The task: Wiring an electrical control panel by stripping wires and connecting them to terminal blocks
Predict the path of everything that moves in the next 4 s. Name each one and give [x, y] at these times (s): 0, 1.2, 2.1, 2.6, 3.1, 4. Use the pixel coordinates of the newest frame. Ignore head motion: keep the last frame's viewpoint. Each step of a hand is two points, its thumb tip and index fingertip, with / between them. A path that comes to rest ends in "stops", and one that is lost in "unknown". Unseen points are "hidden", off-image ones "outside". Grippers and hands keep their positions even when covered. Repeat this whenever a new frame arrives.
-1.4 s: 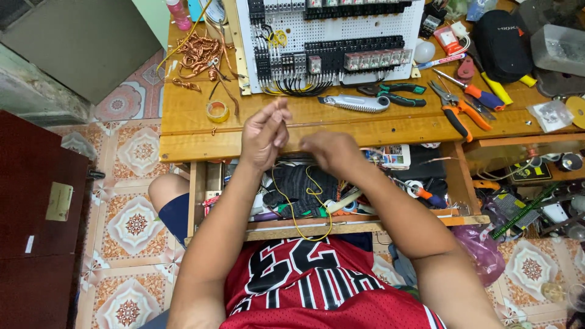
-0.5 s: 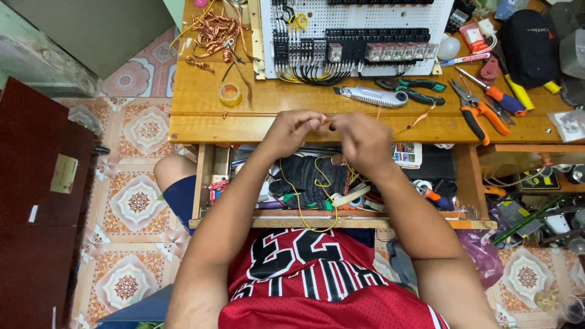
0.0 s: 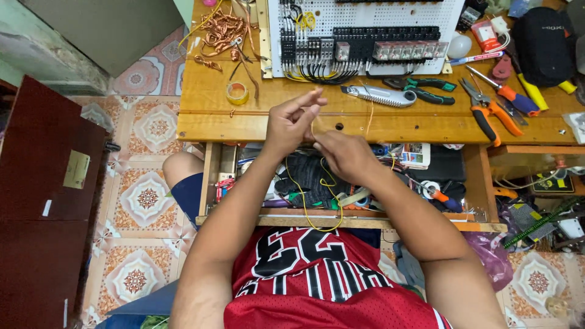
bare copper wire strand: [315, 102] [320, 95] [319, 95] [333, 128] [289, 91] [333, 123]
left hand: [321, 108]/[322, 91] [309, 105]/[315, 92] [318, 106]/[323, 91] [333, 133]/[335, 135] [287, 92]/[292, 98] [330, 122]/[332, 130]
right hand: [317, 146]/[311, 139] [337, 125]/[333, 121] [327, 137]/[322, 133] [345, 118]/[340, 111] [372, 106]/[372, 102] [339, 125]/[334, 114]

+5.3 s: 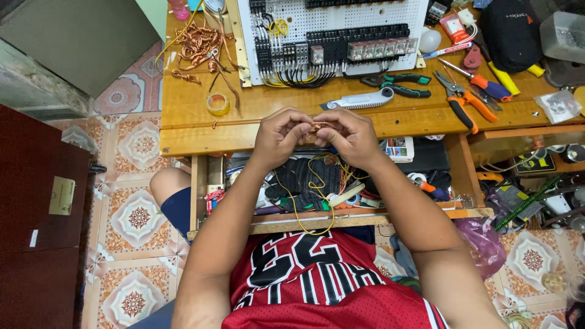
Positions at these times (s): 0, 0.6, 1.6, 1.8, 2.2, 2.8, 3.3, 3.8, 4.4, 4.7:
bare copper wire strand: [316, 127] [314, 129] [321, 124] [321, 123] [318, 124] [314, 119] [326, 138] [300, 106] [314, 116] [315, 111]
left hand: [307, 123]/[311, 120] [311, 121]/[314, 118] [318, 127]/[321, 113] [316, 126]/[321, 114] [309, 121]/[318, 117] [309, 121]/[310, 114] [318, 134]/[323, 134] [296, 110]/[296, 104] [307, 117]/[308, 111] [310, 116]/[308, 108]
right hand: [317, 129]/[314, 121] [319, 122]/[318, 119] [325, 118]/[323, 114] [325, 119]/[325, 115] [323, 120]/[322, 117] [325, 117]/[324, 116] [325, 120]/[322, 116] [313, 130]/[310, 118] [317, 121]/[316, 110] [317, 118]/[315, 113]

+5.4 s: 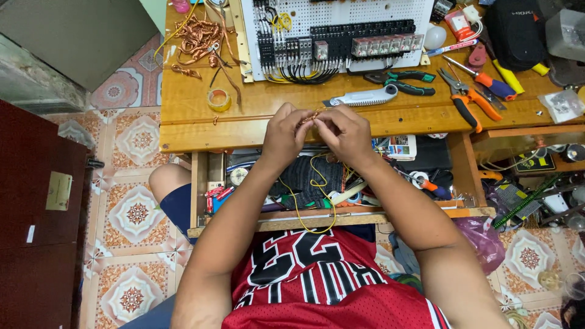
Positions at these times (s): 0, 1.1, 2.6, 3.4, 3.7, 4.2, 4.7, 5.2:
bare copper wire strand: [314, 116] [316, 136] [310, 119] [322, 131] [308, 116] [310, 115] [323, 118] [321, 130]
left hand: [313, 121]/[313, 111] [324, 147]/[321, 127] [305, 114]/[302, 102] [316, 124]/[310, 109] [305, 111]/[300, 103] [304, 112]/[293, 102] [310, 116]/[306, 100] [308, 125]/[301, 108]
right hand: [315, 119]/[316, 117] [317, 139]/[317, 134] [318, 139]/[312, 132] [321, 119]/[319, 115] [310, 133]/[308, 127] [309, 130]/[306, 127] [320, 115]/[318, 117] [321, 117]/[317, 113]

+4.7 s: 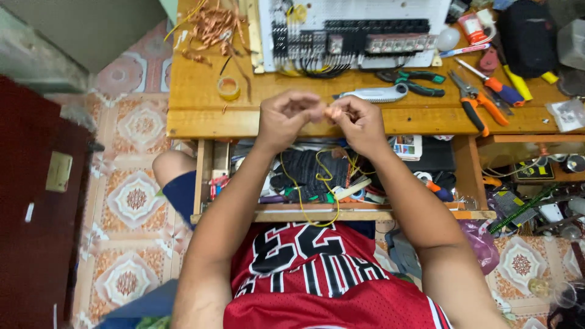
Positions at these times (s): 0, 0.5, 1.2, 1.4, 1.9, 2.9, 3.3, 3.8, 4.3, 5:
bare copper wire strand: [332, 112] [330, 125] [306, 77] [332, 125] [336, 127] [334, 147] [319, 115] [319, 131] [333, 144] hidden
left hand: [319, 110]/[317, 93] [318, 118]/[312, 101] [298, 75]/[293, 63] [321, 112]/[327, 94] [331, 119]/[326, 101] [326, 138]/[318, 131] [309, 114]/[293, 103] [318, 123]/[305, 112] [325, 151]/[336, 150] [336, 231]/[339, 227]
right hand: [329, 110]/[327, 111] [331, 112]/[327, 108] [316, 124]/[315, 121] [335, 94]/[333, 92] [337, 103]/[336, 101] [335, 111]/[335, 110] [331, 136]/[327, 103] [322, 133]/[325, 132] [329, 135]/[327, 136] [346, 219]/[317, 183]

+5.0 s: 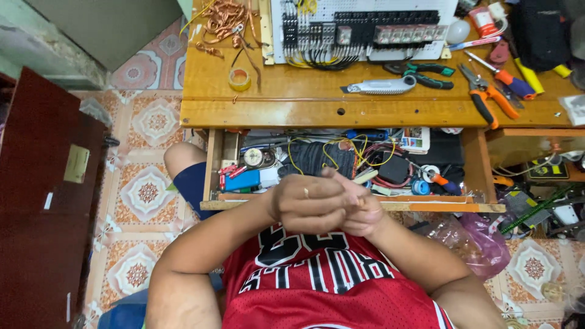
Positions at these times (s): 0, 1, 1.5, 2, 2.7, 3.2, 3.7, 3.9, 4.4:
yellow insulated wire: [327, 157] [334, 206] [338, 176] [371, 146] [358, 168] [349, 127] [391, 152] [393, 144] [383, 123]
left hand: [341, 209]/[345, 207] [276, 103]/[279, 94] [303, 183]/[303, 187] [303, 142]/[300, 148] [366, 133]/[377, 126] [360, 129]/[358, 127] [352, 158]/[343, 162] [332, 153]/[327, 152] [287, 105]/[285, 110]
right hand: [352, 205]/[324, 171] [340, 206]/[335, 201] [377, 176]/[370, 175] [433, 147]/[435, 149] [376, 121]/[378, 115] [363, 126]/[364, 130] [430, 143]/[430, 151] [457, 138]/[455, 144] [490, 138]/[485, 155]

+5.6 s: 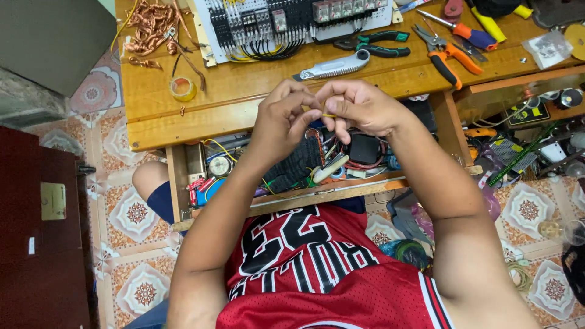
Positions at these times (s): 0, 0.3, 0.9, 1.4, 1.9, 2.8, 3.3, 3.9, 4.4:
yellow insulated wire: [318, 113] [310, 102] [316, 107] [316, 103] [311, 101] [305, 102] [251, 171] [260, 140] [222, 118]
left hand: [319, 110]/[318, 107] [302, 100]/[298, 100] [311, 113]/[303, 115] [307, 108]/[305, 116] [299, 103]/[299, 115] [300, 105]/[302, 105] [225, 70]/[235, 76] [185, 107]/[193, 114] [217, 117]/[220, 119]
right hand: [327, 103]/[314, 102] [319, 108]/[311, 94] [322, 92]/[322, 103] [325, 82]/[327, 97] [326, 84]/[324, 91] [313, 95]/[313, 92] [353, 75]/[352, 57] [256, 64]/[261, 80] [370, 58]/[372, 74]

